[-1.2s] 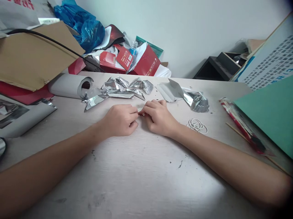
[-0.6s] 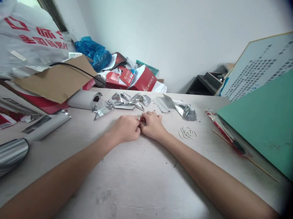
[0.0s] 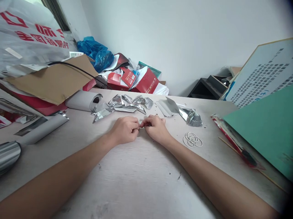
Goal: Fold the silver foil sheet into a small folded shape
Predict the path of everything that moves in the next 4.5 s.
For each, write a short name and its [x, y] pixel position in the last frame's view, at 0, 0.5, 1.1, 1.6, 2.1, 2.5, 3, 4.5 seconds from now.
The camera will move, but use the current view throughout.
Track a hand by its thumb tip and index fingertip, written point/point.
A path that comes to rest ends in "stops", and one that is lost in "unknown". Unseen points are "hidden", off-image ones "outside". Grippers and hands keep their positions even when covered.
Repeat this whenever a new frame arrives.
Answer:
small silver foil sheet: [141, 125] [140, 125] [141, 124] [141, 124] [140, 124] [139, 124] [138, 124] [135, 131]
left hand: [135, 127]/[138, 132] [135, 127]/[139, 131] [135, 127]/[139, 131] [135, 128]/[138, 132] [138, 126]/[136, 127] [135, 126]/[136, 124] [133, 127]/[137, 121] [132, 118]/[131, 118]
right hand: [148, 128]/[141, 128] [151, 129]/[141, 128] [154, 128]/[142, 126] [150, 124]/[144, 125] [143, 126]/[144, 126] [144, 125]/[144, 125] [144, 125]/[144, 126] [139, 131]/[135, 131]

